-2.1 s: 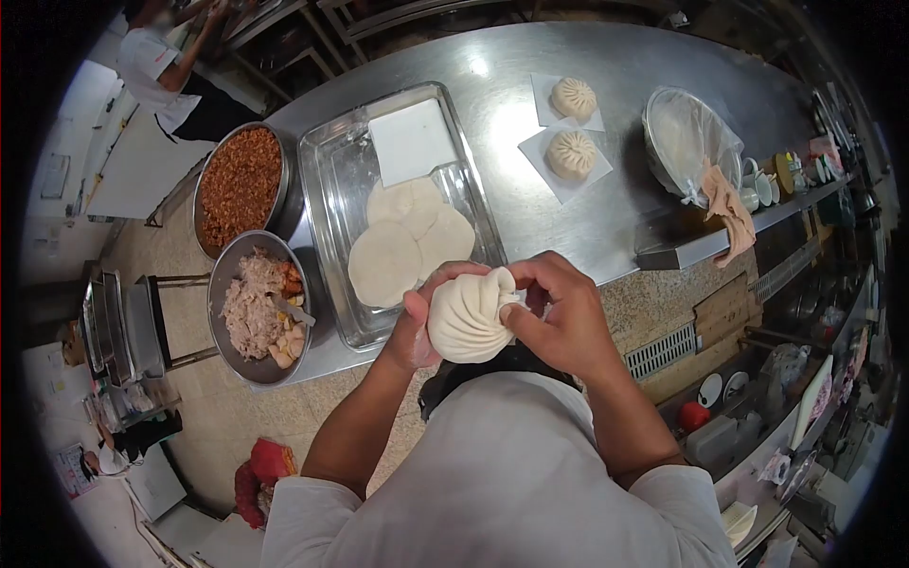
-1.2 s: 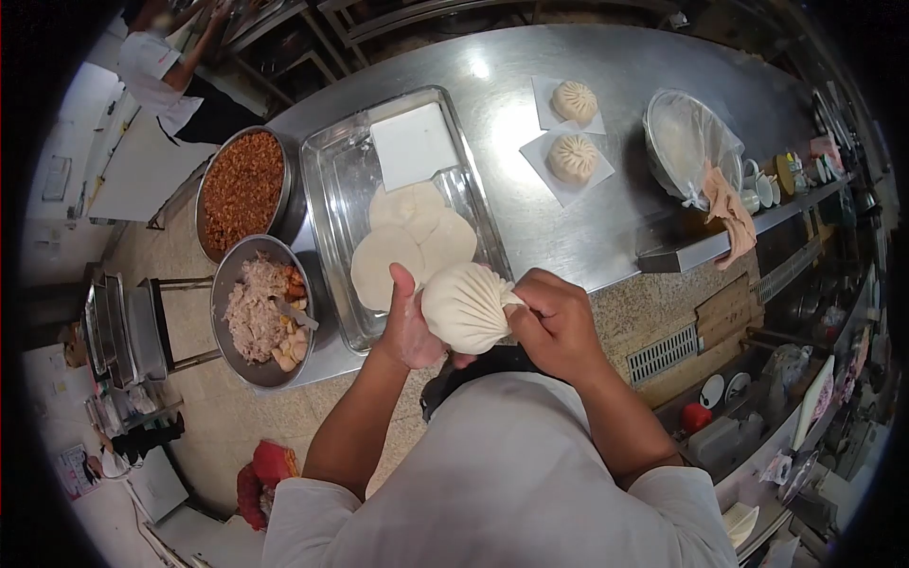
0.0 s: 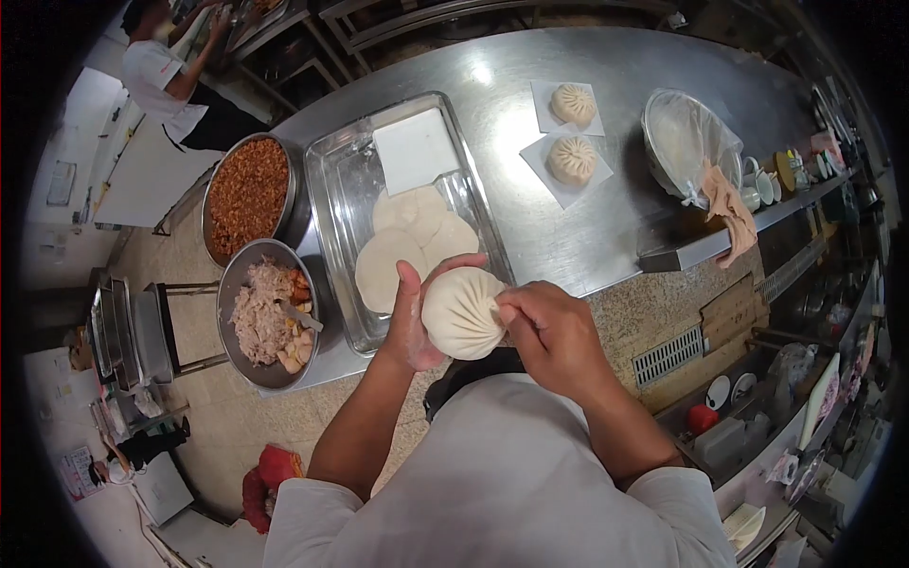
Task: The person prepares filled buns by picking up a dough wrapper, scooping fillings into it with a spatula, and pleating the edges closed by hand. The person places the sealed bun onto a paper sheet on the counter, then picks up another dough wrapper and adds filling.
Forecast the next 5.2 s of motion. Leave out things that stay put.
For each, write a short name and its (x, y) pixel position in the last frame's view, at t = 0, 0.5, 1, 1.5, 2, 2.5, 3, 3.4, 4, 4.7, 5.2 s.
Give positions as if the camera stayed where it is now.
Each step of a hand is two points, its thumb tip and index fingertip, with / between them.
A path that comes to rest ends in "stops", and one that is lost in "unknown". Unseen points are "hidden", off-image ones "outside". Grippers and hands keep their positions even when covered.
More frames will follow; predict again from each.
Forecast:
pleated white bun: (464, 312) (459, 317) (436, 307) (403, 330) (414, 339) (517, 314) (576, 243) (529, 278) (544, 255) (551, 259) (547, 263)
left hand: (388, 259)/(485, 261) (384, 264)/(480, 263) (356, 267)/(444, 248) (343, 276)/(426, 275) (355, 280)/(439, 283) (430, 264)/(527, 253) (496, 236)/(541, 194) (443, 246)/(509, 229) (418, 156)/(396, 138) (391, 150)/(382, 144) (387, 150)/(377, 141)
right hand: (506, 316)/(508, 304) (495, 326)/(495, 315) (487, 339)/(487, 313) (428, 359)/(411, 344) (439, 357)/(419, 346) (545, 321)/(541, 314) (639, 197)/(575, 177) (538, 316)/(526, 233) (582, 246)/(539, 221) (585, 250)/(549, 227) (578, 254)/(545, 232)

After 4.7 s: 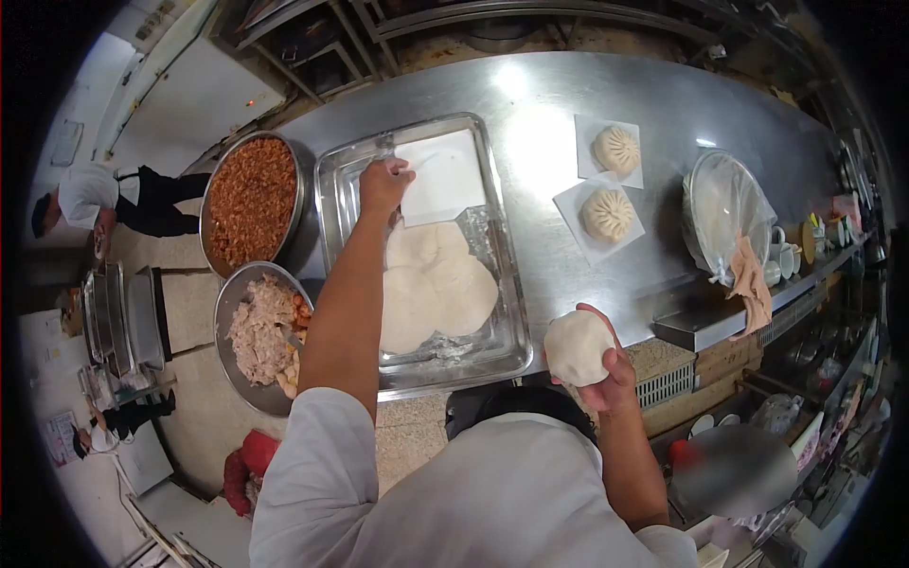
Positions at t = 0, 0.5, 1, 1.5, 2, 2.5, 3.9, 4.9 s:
pleated white bun: (578, 348) (573, 351) (567, 353) (572, 352) (577, 350) (581, 348) (584, 326) (534, 195)
square white paper sheet: (439, 173) (439, 173) (435, 176) (435, 179) (436, 178) (437, 174) (514, 139) (534, 197)
left hand: (413, 173)/(403, 164) (409, 175)/(399, 163) (442, 200)/(436, 197) (456, 221)/(444, 203) (447, 222)/(443, 207) (449, 219)/(445, 208) (556, 146)/(554, 143) (556, 260)/(556, 232)
right hand: (616, 354)/(579, 305) (608, 356)/(575, 310) (603, 356)/(572, 310) (606, 353)/(576, 310) (611, 353)/(579, 310) (615, 352)/(579, 309) (621, 323)/(589, 285) (535, 213)/(534, 173)

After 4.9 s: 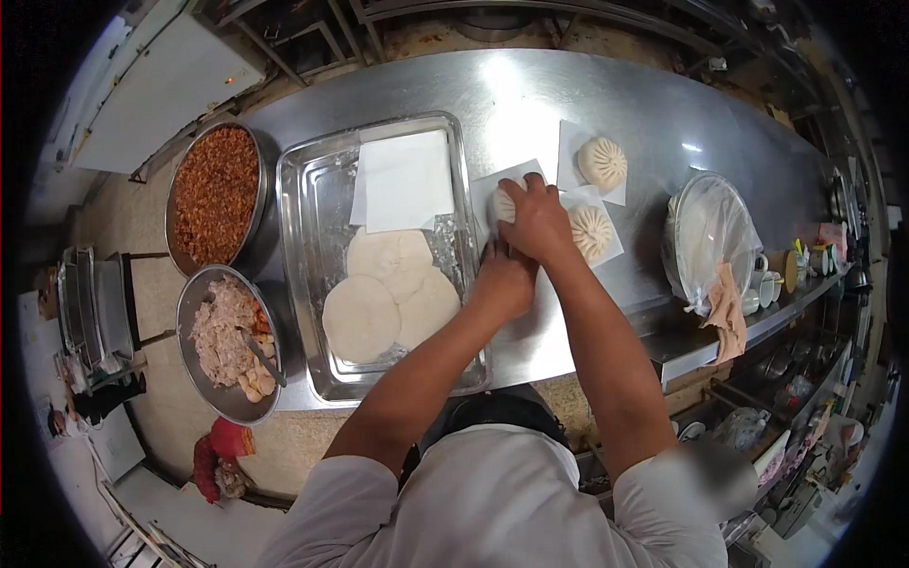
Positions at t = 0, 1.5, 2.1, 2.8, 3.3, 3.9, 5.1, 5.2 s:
round flat dough wrapper: (361, 318) (361, 318) (361, 318) (357, 325) (358, 332) (342, 409) (138, 380) (129, 380)
flat metal spatula: (266, 361) (266, 361) (266, 361) (266, 361) (266, 361) (266, 361) (253, 355) (249, 354)
left hand: (525, 277)/(527, 247) (477, 187)/(484, 176) (351, 407)/(364, 377) (320, 384)/(351, 377) (309, 373)/(352, 368) (266, 419)/(329, 381) (111, 373)/(125, 352) (108, 379)/(115, 356)
right hand: (506, 227)/(509, 183) (574, 243)/(603, 204) (399, 322)/(400, 309) (342, 317)/(342, 289) (353, 325)/(347, 308) (465, 445)/(470, 429) (256, 387)/(257, 380) (253, 385)/(255, 380)

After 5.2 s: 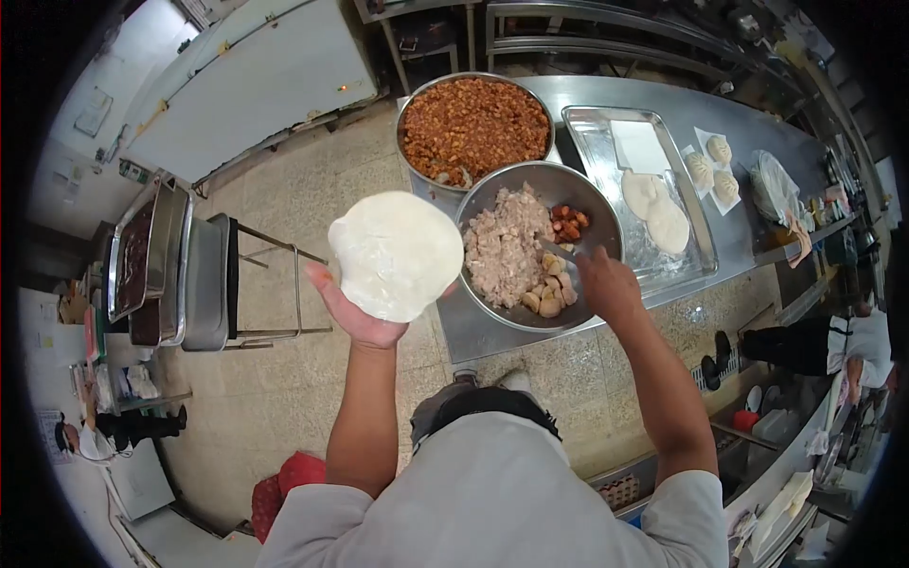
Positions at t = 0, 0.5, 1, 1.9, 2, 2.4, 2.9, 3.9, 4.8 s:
round flat dough wrapper: (398, 256) (389, 228) (337, 154) (370, 152) (362, 150) (353, 135) (402, 110) (394, 119) (368, 163)
flat metal spatula: (562, 253) (540, 238) (460, 152) (444, 161) (443, 163) (434, 157) (417, 132) (425, 161) (425, 172)
left hand: (306, 269)/(379, 214) (325, 206)/(391, 192) (296, 134)/(347, 128) (345, 121)/(384, 130) (336, 124)/(374, 130) (333, 116)/(363, 118) (389, 90)/(414, 90) (365, 96)/(403, 99) (349, 147)/(376, 148)
right hand: (590, 271)/(591, 265) (566, 272)/(564, 255) (474, 176)/(475, 162) (451, 164)/(450, 158) (448, 166)/(448, 161) (438, 162)/(439, 159) (415, 168)/(414, 146) (414, 184)/(421, 164) (429, 185)/(431, 176)

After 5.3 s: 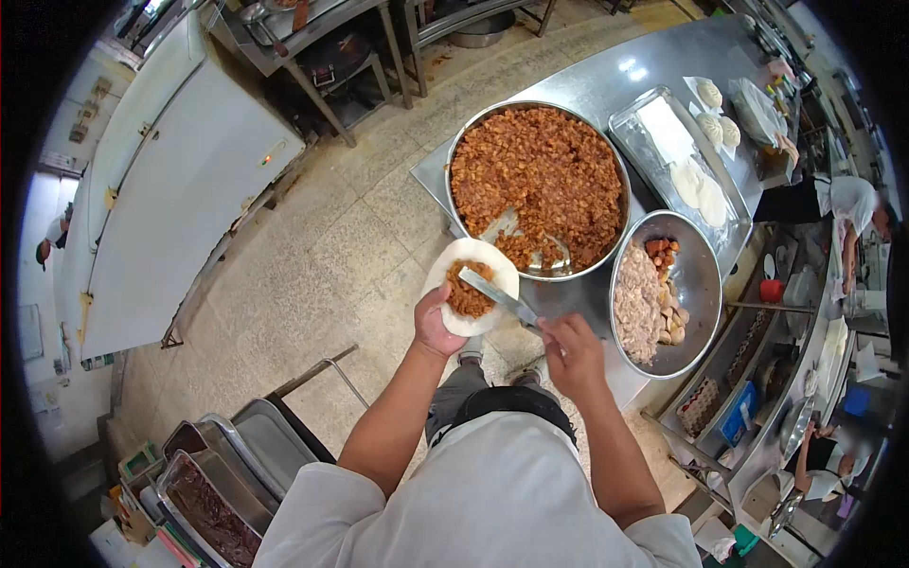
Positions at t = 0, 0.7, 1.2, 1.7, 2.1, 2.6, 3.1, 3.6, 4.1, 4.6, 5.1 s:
round flat dough wrapper: (472, 287) (558, 284) (646, 329) (624, 271) (646, 280) (614, 309) (581, 350) (579, 356) (594, 353) (609, 333) (602, 338)
flat metal spatula: (500, 297) (683, 310) (670, 278) (674, 260) (672, 309) (643, 329) (653, 344) (645, 360) (650, 377) (648, 380) (615, 365)
red meat chunk: hidden hidden hidden (668, 223) (655, 275) (614, 309) (582, 354) (579, 359) (593, 355) hidden hidden
left hand: (444, 286)/(469, 261) (534, 273)/(552, 251) (588, 320)/(646, 292) (603, 253)/(619, 236) (642, 274)/(645, 247) (602, 308)/(611, 275) (562, 351)/(586, 327) (561, 356)/(585, 334) (580, 348)/(600, 324) (598, 334)/(608, 301) (592, 328)/(601, 304)
right hand: (552, 340)/(542, 325) (700, 354)/(700, 336) (685, 309)/(682, 296) (680, 303)/(680, 290) (689, 366)/(694, 344) (666, 384)/(668, 364) (671, 374)/(668, 358) (660, 381)/(655, 365) (664, 409)/(669, 393) (669, 423)/(675, 407) (643, 409)/(645, 391)

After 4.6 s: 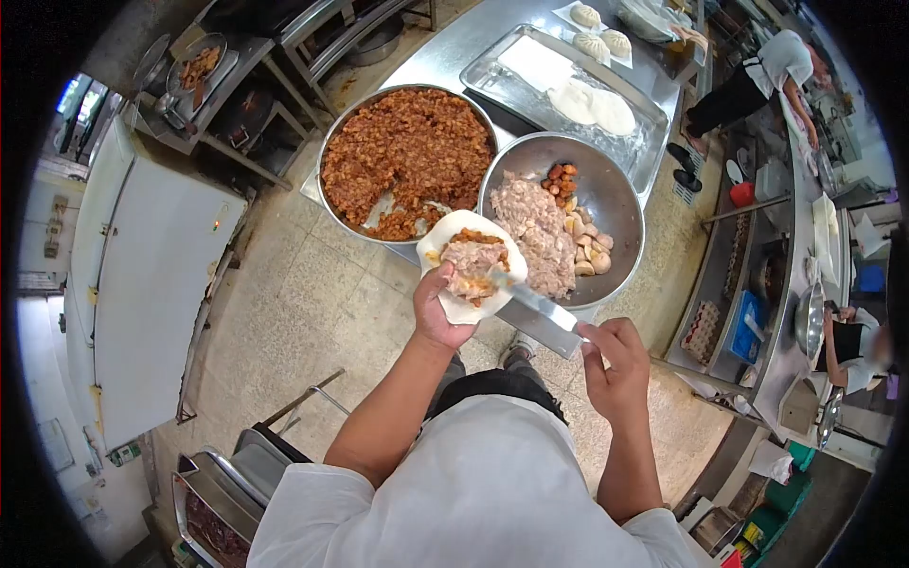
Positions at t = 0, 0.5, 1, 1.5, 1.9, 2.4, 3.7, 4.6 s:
round flat dough wrapper: (472, 266) (469, 274) (436, 284) (447, 294) (468, 285) (473, 272) (464, 267) (511, 223)
flat metal spatula: (538, 302) (498, 298) (560, 280) (562, 299) (527, 291) (528, 298) (606, 245) (567, 257)
left hand: (447, 268)/(466, 236) (444, 265)/(463, 241) (368, 290)/(431, 244) (408, 292)/(450, 263) (441, 291)/(474, 259) (429, 261)/(471, 233) (417, 274)/(456, 241) (488, 227)/(511, 199)
right hand: (591, 348)/(583, 326) (557, 340)/(544, 317) (612, 316)/(602, 297) (602, 323)/(593, 310) (580, 332)/(571, 313) (594, 318)/(585, 303) (635, 258)/(634, 262) (615, 297)/(608, 278)

